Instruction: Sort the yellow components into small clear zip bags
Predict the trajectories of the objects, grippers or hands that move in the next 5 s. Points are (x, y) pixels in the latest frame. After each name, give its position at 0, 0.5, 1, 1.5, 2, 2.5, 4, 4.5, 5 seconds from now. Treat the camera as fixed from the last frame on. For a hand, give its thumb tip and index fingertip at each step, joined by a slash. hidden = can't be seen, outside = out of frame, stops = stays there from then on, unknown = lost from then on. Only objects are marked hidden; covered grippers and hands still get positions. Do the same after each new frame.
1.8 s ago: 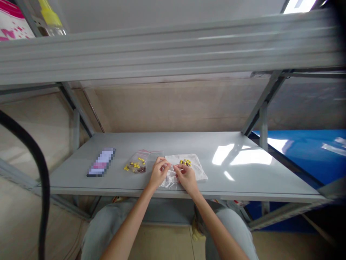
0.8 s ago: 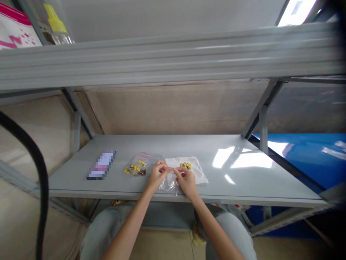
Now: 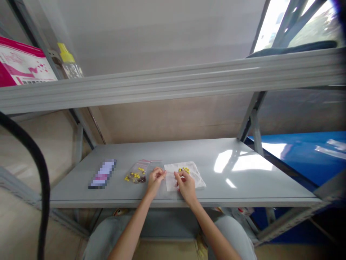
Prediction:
empty clear zip bag: (169, 181) (159, 168) (158, 164) (159, 167) (158, 170) stops
small clear zip bag with red seal: hidden hidden hidden hidden hidden hidden hidden (139, 170) (170, 179)
left hand: (166, 172)/(162, 178) (156, 160)/(156, 166) (155, 155)/(154, 156) (153, 158)/(154, 156) (157, 161)/(157, 160) (159, 164)/(158, 163) (141, 170)/(140, 170) (136, 167)/(138, 168) (168, 180)/(172, 177)
right hand: (176, 173)/(177, 179) (180, 170)/(178, 172) (187, 165)/(182, 169) (187, 165)/(182, 170) (187, 165)/(181, 170) (186, 166)/(180, 171) (184, 169)/(179, 174) (183, 171)/(179, 176) (182, 172)/(177, 176)

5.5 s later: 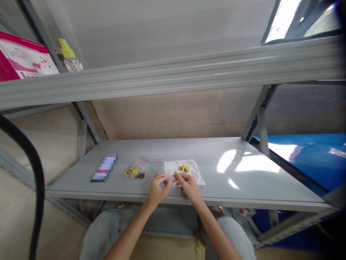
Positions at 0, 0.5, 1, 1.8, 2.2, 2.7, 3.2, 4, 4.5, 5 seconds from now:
right hand: (176, 173)/(174, 180) (172, 179)/(172, 186) (170, 180)/(168, 184) (169, 177)/(167, 181) (169, 177)/(167, 181) (167, 180)/(166, 185) (169, 177)/(169, 175) (170, 179)/(168, 183) (173, 176)/(172, 173) (173, 180)/(166, 174)

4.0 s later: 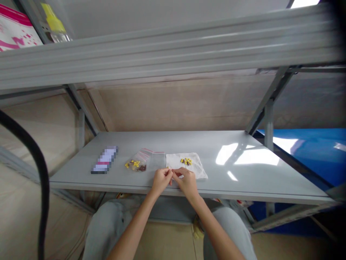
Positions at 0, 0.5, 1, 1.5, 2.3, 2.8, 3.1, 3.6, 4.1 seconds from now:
small clear zip bag with red seal: (172, 175) (170, 169) (170, 169) (176, 171) (173, 163) (181, 156) (191, 156) (194, 158) (196, 162)
left hand: (172, 169)/(172, 180) (171, 170)/(170, 179) (174, 174)/(173, 182) (183, 180)/(178, 171) (175, 163)/(175, 159) (189, 154)/(183, 151) (191, 166)/(180, 150) (181, 169)/(181, 165) (188, 166)/(184, 155)
right hand: (172, 172)/(170, 176) (176, 168)/(174, 166) (175, 173)/(168, 167) (176, 173)/(172, 165) (192, 159)/(181, 161) (189, 159)/(181, 161) (198, 158)/(193, 156) (206, 158)/(202, 158) (204, 159)/(202, 158)

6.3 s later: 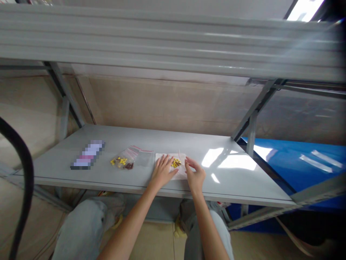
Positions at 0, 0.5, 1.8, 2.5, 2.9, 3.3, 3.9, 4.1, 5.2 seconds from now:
small clear zip bag with red seal: (182, 165) (176, 166) (172, 172) (173, 171) (170, 166) stops
left hand: (178, 170)/(174, 158) (171, 163)/(174, 160) (165, 160)/(169, 160) (167, 161)/(170, 162) (166, 160)/(168, 163) (169, 161)/(170, 163) stops
right hand: (187, 162)/(186, 158) (183, 162)/(183, 156) (179, 161)/(176, 161) (180, 161)/(177, 164) (177, 162)/(174, 164) (178, 162)/(175, 165) (175, 163)/(172, 165) stops

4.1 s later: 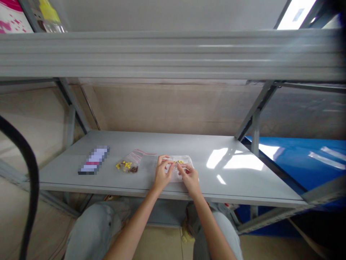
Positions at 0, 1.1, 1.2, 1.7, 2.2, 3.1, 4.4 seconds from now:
small clear zip bag with red seal: (176, 170) (176, 170) (175, 170) (177, 170) (175, 169) (152, 151) (149, 161)
left hand: (174, 164)/(174, 165) (174, 165)/(175, 166) (173, 164)/(175, 166) (174, 165)/(175, 166) (174, 165)/(174, 166) (151, 153)/(150, 153) (137, 158)/(137, 161)
right hand: (179, 165)/(177, 167) (178, 166)/(176, 166) (177, 166)/(175, 166) (180, 165)/(180, 170) (180, 163)/(180, 172) (187, 159)/(183, 160) (184, 162)/(181, 162)

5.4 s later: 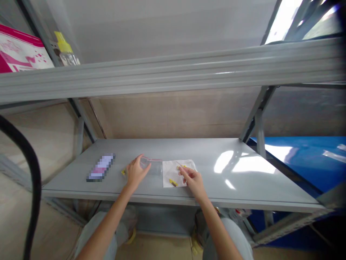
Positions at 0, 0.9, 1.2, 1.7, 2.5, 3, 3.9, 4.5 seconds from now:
zip bag of yellow and brown components: (139, 172) (139, 172) (139, 172) (138, 169) (137, 166) stops
left hand: (150, 165)/(145, 157) (141, 169)/(133, 162) (144, 171)/(132, 163) (140, 173)/(130, 166) (148, 162)/(140, 153) (175, 173)/(174, 180) (172, 172)/(170, 182) (171, 172)/(171, 181)
right hand: (181, 169)/(178, 172) (178, 171)/(176, 174) (179, 170)/(176, 175) (178, 171)/(176, 174) (180, 168)/(176, 171) (176, 172)/(171, 176) (174, 175)/(173, 181) (171, 177)/(172, 184)

